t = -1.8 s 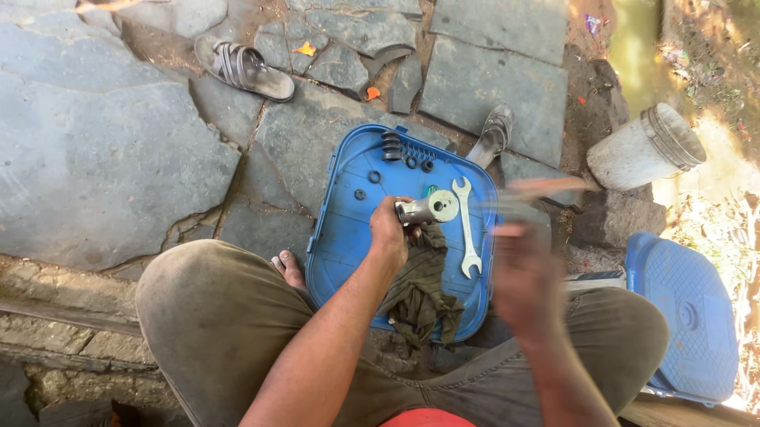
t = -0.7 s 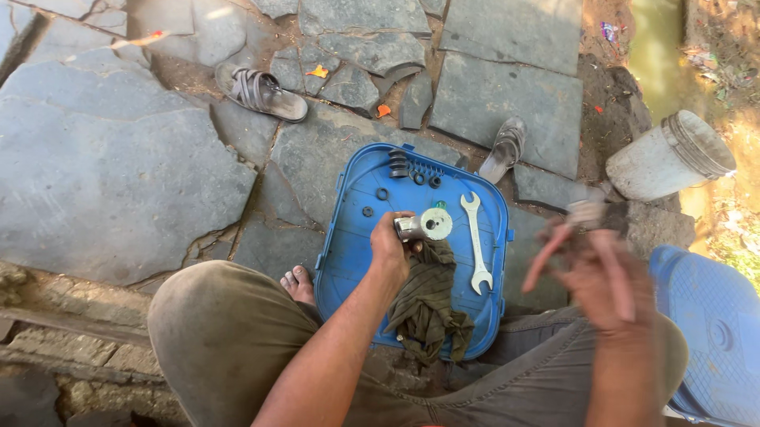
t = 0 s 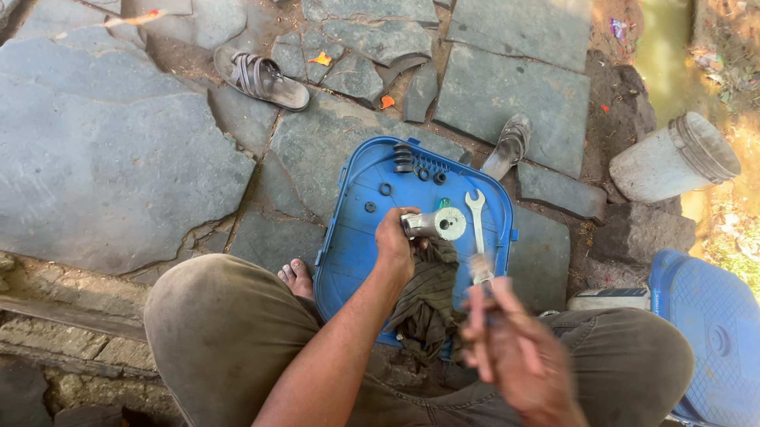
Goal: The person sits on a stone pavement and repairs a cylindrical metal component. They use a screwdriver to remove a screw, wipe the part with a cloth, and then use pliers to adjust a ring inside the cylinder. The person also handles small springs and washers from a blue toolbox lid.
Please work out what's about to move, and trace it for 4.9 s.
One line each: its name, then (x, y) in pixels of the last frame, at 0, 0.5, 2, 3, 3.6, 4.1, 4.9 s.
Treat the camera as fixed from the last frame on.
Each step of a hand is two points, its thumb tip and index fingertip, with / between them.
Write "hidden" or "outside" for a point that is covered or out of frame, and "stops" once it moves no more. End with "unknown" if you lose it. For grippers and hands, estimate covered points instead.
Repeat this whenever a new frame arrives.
silver metal cylinder housing: (433, 224) (434, 227) (434, 234) (528, 275) (524, 264) (475, 257) (408, 195)
pliers with orange-pink handles: (484, 302) (480, 280) (493, 267) (460, 281) stops
left hand: (401, 210)/(416, 210) (404, 212)/(420, 213) (402, 215)/(418, 216) (431, 243)/(454, 262) (458, 244)/(479, 270) (463, 245)/(488, 297) (390, 173)/(422, 185)
right hand: (514, 316)/(479, 301) (488, 295)/(474, 272) (479, 279)/(492, 267) (539, 287)/(529, 268) (531, 257)/(525, 257) (479, 223)/(458, 239) (461, 267)/(483, 228)

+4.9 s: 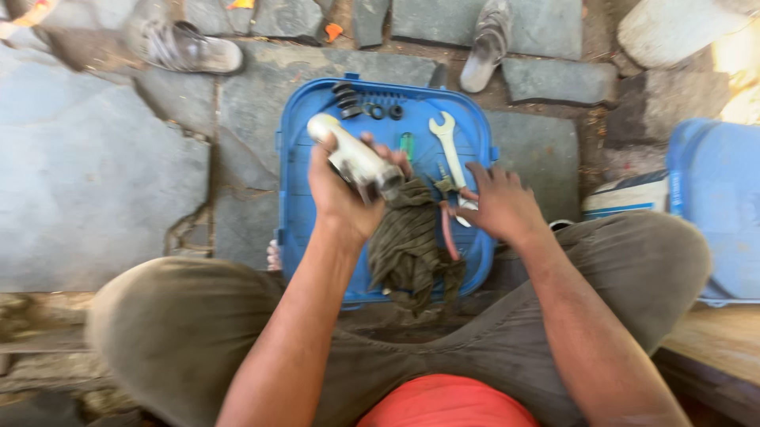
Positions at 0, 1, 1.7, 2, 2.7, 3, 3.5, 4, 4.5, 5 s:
silver metal cylinder housing: (355, 159) (323, 132) (340, 140) (343, 137) (347, 137) (344, 133) (327, 123) (333, 129) (351, 137) (358, 144)
pliers with orange-pink handles: (452, 209) (470, 252) (440, 262) (446, 262) (447, 256) (441, 250) (464, 285) (450, 283) (463, 263) (448, 248)
left hand: (330, 140)/(366, 144) (295, 109)/(333, 100) (311, 115)/(356, 116) (315, 115)/(362, 118) (320, 111)/(368, 123) (315, 108)/(364, 118) (301, 97)/(344, 105) (308, 104)/(349, 110) (317, 102)/(367, 117) (321, 102)/(372, 126)
right hand: (454, 213)/(472, 164) (518, 254)/(476, 259) (489, 243)/(428, 267) (494, 242)/(435, 271) (486, 239)/(430, 258) (476, 234)/(430, 266) (506, 278)/(473, 312) (497, 308)/(430, 294) (501, 250)/(453, 287) (481, 239)/(425, 265)

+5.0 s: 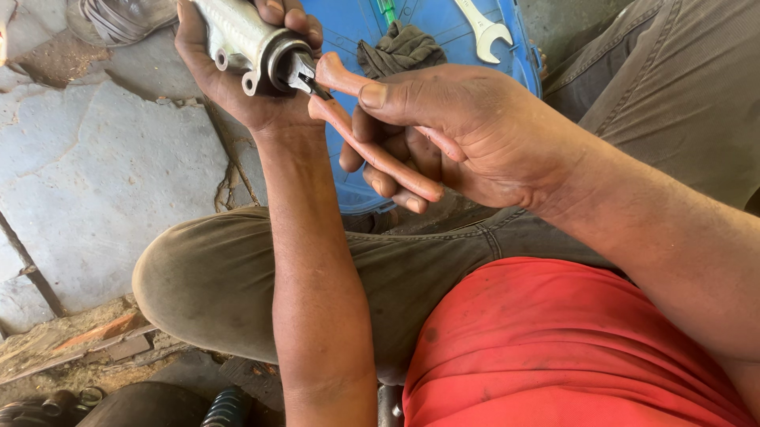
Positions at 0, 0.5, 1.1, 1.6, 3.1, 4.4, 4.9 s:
silver metal cylinder housing: (252, 40) (259, 44) (260, 40) (266, 39) outside outside outside
pliers with orange-pink handles: (350, 109) (355, 116) (351, 103) (364, 98) (485, 89) (426, 84) (426, 84)
left hand: (178, 8)/(248, 5) (185, 12)/(251, 5) (179, 9)/(261, 7) (186, 9)/(264, 1) (425, 34)/(389, 1) outside outside
right hand: (365, 72)/(339, 146) (380, 88)/(347, 149) (364, 143)/(381, 153) (380, 147)/(363, 95) (493, 91)/(500, 56) (431, 144)/(430, 124) (401, 168)/(394, 151)

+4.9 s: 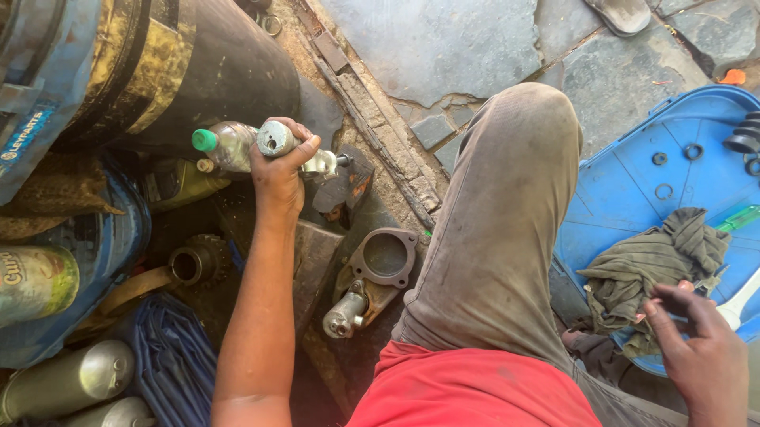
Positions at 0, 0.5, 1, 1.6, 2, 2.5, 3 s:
silver metal cylinder housing: (293, 148) (295, 163) (263, 162) (625, 193) (667, 276) (626, 264) (636, 261)
small dark metal piston: (343, 159) (343, 159) (535, 205) outside (723, 299) (681, 285) (691, 282)
left hand: (318, 142)/(297, 133) (322, 157)/(300, 146) (346, 147)/(324, 132) (682, 185)/(683, 143) (730, 256)/(700, 256) (679, 251)/(650, 246) (690, 248)/(658, 245)
right hand: (650, 303)/(658, 293) (369, 171)/(356, 133) (315, 171)/(308, 162) (747, 270)/(739, 254) (714, 303)/(724, 292) (683, 287)/(683, 272) (684, 284)/(694, 271)

